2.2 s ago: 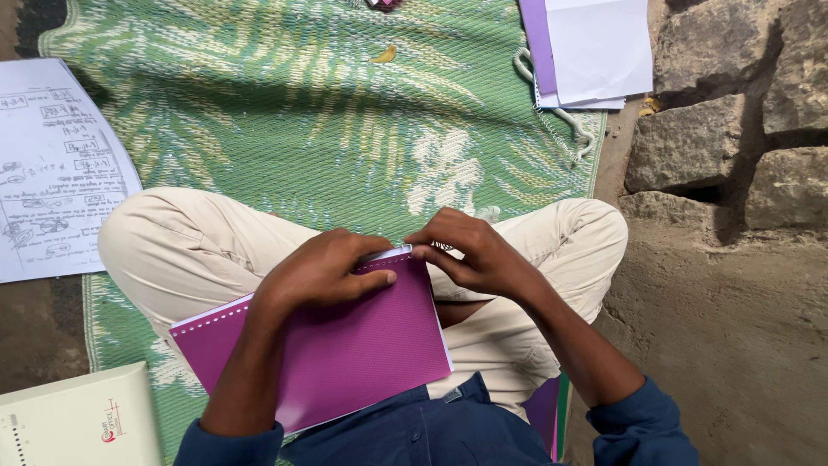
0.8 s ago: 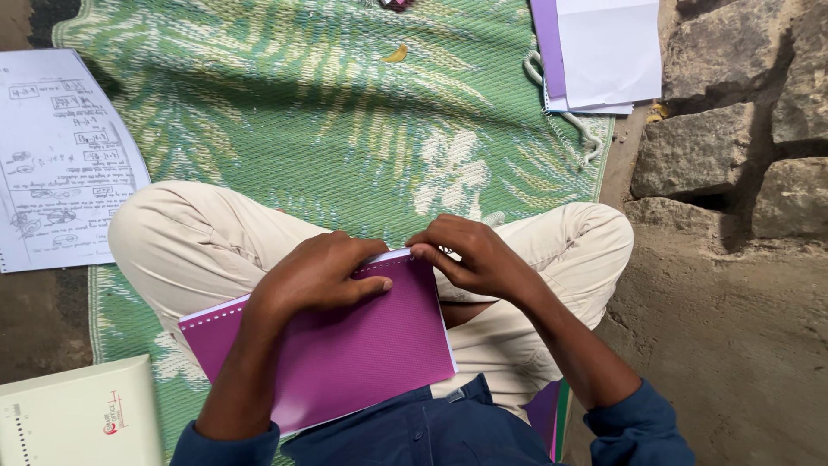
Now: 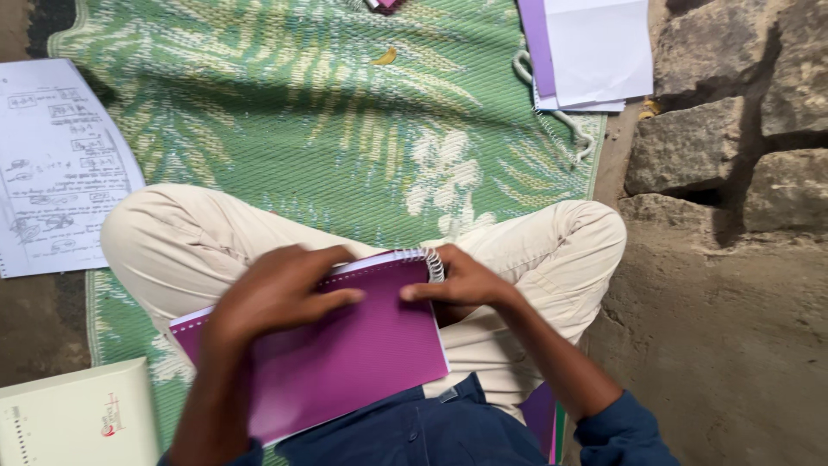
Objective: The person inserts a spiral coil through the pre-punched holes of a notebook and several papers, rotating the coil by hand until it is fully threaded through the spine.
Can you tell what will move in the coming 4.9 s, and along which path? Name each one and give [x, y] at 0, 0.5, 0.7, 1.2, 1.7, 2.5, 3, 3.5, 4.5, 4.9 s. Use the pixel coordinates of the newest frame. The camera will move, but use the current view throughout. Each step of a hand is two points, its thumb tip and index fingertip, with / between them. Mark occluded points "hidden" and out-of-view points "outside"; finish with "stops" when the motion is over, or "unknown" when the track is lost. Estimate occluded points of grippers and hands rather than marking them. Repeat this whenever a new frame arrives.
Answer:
purple punched notebook: [321, 339] [331, 316] [413, 226] [399, 156] [372, 223] [319, 358] [306, 353] stops
white spiral coil: [431, 260] [509, 262] [586, 245] [505, 180] [546, 219] [445, 275] [413, 291] [411, 299] [417, 264] [404, 263]
left hand: [360, 299]/[355, 262] [281, 375]/[271, 341] [321, 272]/[328, 251] [350, 183]/[342, 167] [289, 258]/[284, 228] [390, 289]/[377, 275] [383, 312]/[383, 295] [382, 312]/[385, 293] [385, 284]/[378, 276] [377, 287]/[373, 266]
right hand: [405, 298]/[398, 277] [471, 271]/[461, 255] [532, 228]/[528, 207] [469, 176]/[470, 160] [494, 229]/[491, 208] [420, 292]/[423, 241] [411, 307]/[407, 276] [412, 318]/[411, 285] [403, 284]/[396, 256] [394, 278]/[391, 256]

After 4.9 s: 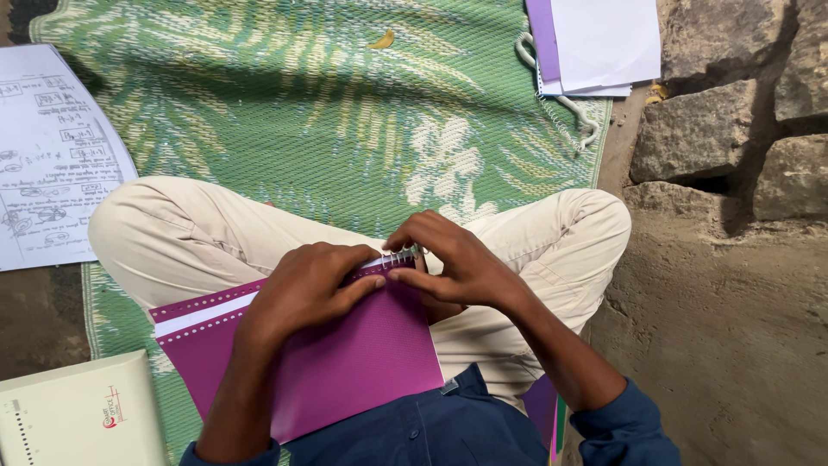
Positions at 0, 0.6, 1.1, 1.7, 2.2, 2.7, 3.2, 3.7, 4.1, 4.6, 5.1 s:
white spiral coil: [406, 258] [401, 263] [404, 263] [404, 263] [404, 263] [400, 264] [402, 268] [404, 265] [397, 266] [396, 268] [383, 269]
left hand: [378, 282]/[374, 259] [378, 287]/[364, 270] [376, 292]/[370, 262] [380, 284]/[369, 271] stops
right hand: [395, 273]/[392, 251] [387, 274]/[384, 261] [390, 285]/[383, 254] [395, 276]/[389, 257] [389, 280]/[382, 255] [385, 289]/[374, 254] [390, 283]/[386, 261] [383, 286]/[386, 264] [380, 281]/[378, 262] stops

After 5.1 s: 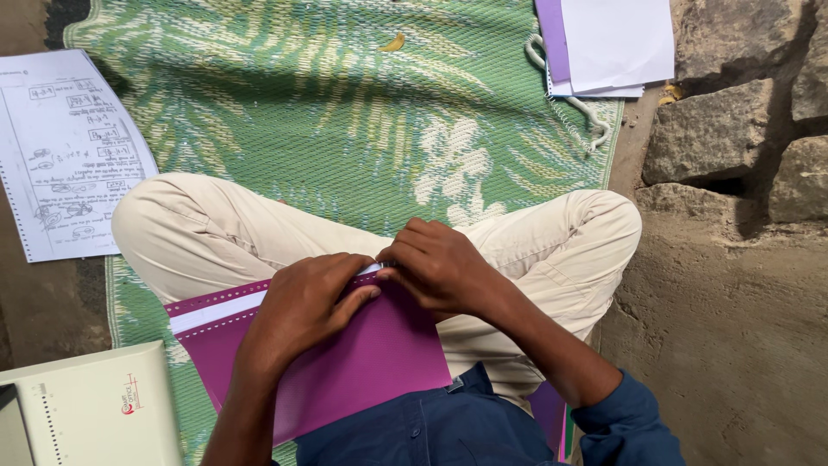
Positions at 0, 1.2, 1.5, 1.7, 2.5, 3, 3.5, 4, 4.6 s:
purple punched notebook: [317, 349] [322, 348] [326, 345] [304, 335] [432, 150] [439, 157] [447, 157] [434, 163] [421, 153]
white spiral coil: [386, 267] [392, 272] [426, 260] [419, 275] [537, 168] [541, 166] [560, 165] [522, 173] [500, 182]
left hand: [376, 293]/[367, 267] [372, 294]/[357, 275] [277, 324]/[274, 285] [183, 356]/[177, 314] [371, 169]/[370, 146] [373, 175]/[372, 147] [386, 176]/[383, 141] [364, 168]/[365, 150] [470, 181]/[475, 159]
right hand: [380, 278]/[386, 261] [389, 285]/[383, 268] [402, 301]/[398, 285] [399, 314]/[394, 300] [506, 169]/[506, 158] [500, 169]/[503, 142] [531, 174]/[587, 119] [518, 173]/[523, 159] [502, 185]/[505, 168]

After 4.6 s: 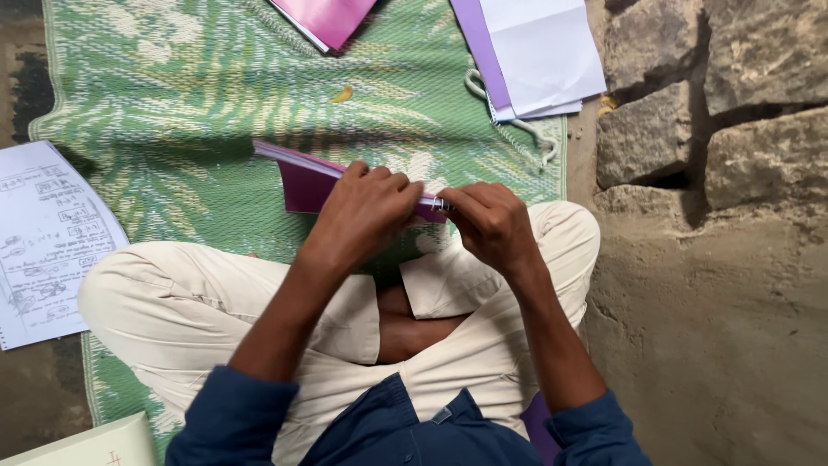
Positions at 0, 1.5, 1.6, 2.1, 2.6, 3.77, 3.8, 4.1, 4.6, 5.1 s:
purple punched notebook: [362, 189] [352, 216] stops
white spiral coil: [441, 205] [429, 214] [429, 213] [435, 210] [438, 208] [425, 216] [425, 216] [425, 215] stops
left hand: [413, 208]/[415, 187] [398, 217]/[400, 212] stops
right hand: [445, 207]/[443, 191] [432, 222]/[427, 204] [433, 221]/[432, 205] [430, 224]/[431, 202] [438, 218]/[436, 200] [427, 230]/[427, 216] [427, 229]/[427, 217] [429, 229]/[428, 214] [428, 222]/[425, 203] [425, 220]/[422, 200]

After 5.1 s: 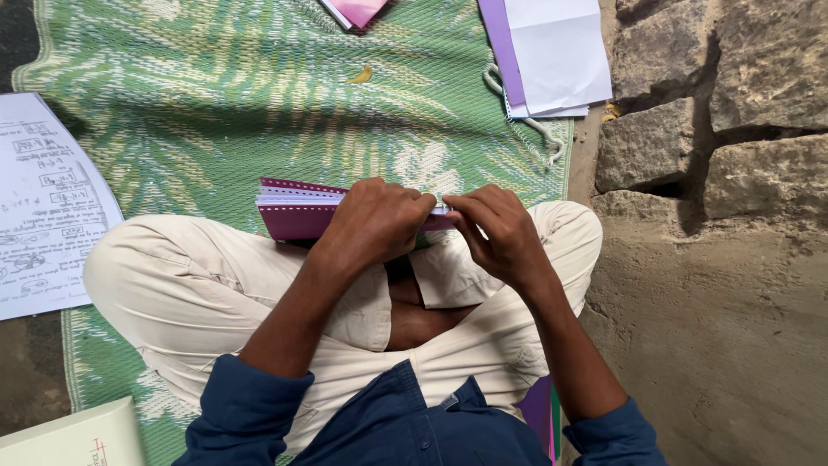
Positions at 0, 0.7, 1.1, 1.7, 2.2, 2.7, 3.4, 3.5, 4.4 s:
purple punched notebook: [367, 211] [369, 212] [368, 212] [368, 211] [367, 211] [367, 212] [376, 204] [377, 194] [375, 197]
left hand: [414, 216]/[417, 211] [415, 216]/[418, 211] [421, 222]/[417, 215] [414, 221]/[417, 214] [414, 218]/[416, 214] [416, 218]/[416, 215] [391, 200]/[388, 203] [385, 191]/[383, 196] [416, 195]/[427, 185]
right hand: [447, 219]/[448, 200] [442, 224]/[441, 204] [435, 228]/[442, 212] [432, 223]/[444, 202] [441, 222]/[447, 206] [440, 223]/[448, 210] [458, 213]/[455, 199] [457, 207]/[455, 192] [448, 202]/[448, 185]

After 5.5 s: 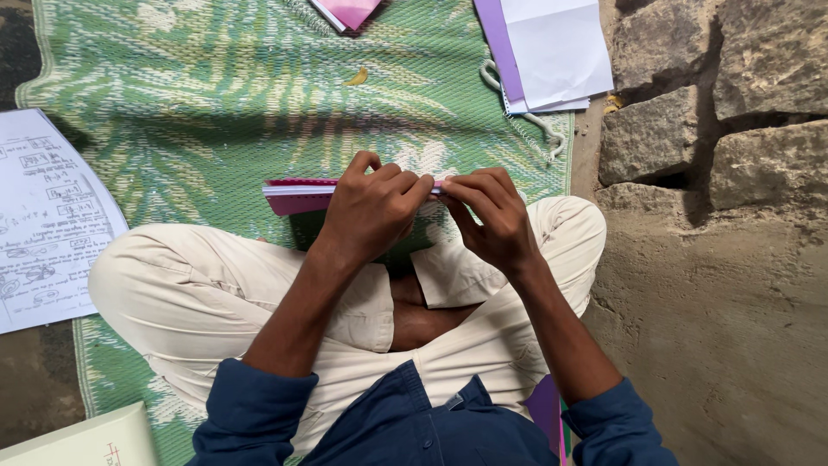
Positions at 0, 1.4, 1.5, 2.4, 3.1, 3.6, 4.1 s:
left hand: [417, 190]/[426, 180] [415, 189]/[431, 177] [416, 190]/[429, 178] [424, 189]/[423, 180] [405, 184]/[407, 182] stops
right hand: [444, 198]/[446, 187] [458, 197]/[461, 178] [458, 195]/[464, 181] [441, 195]/[439, 175] [442, 191]/[442, 184] [437, 201]/[439, 167] [438, 194]/[439, 165]

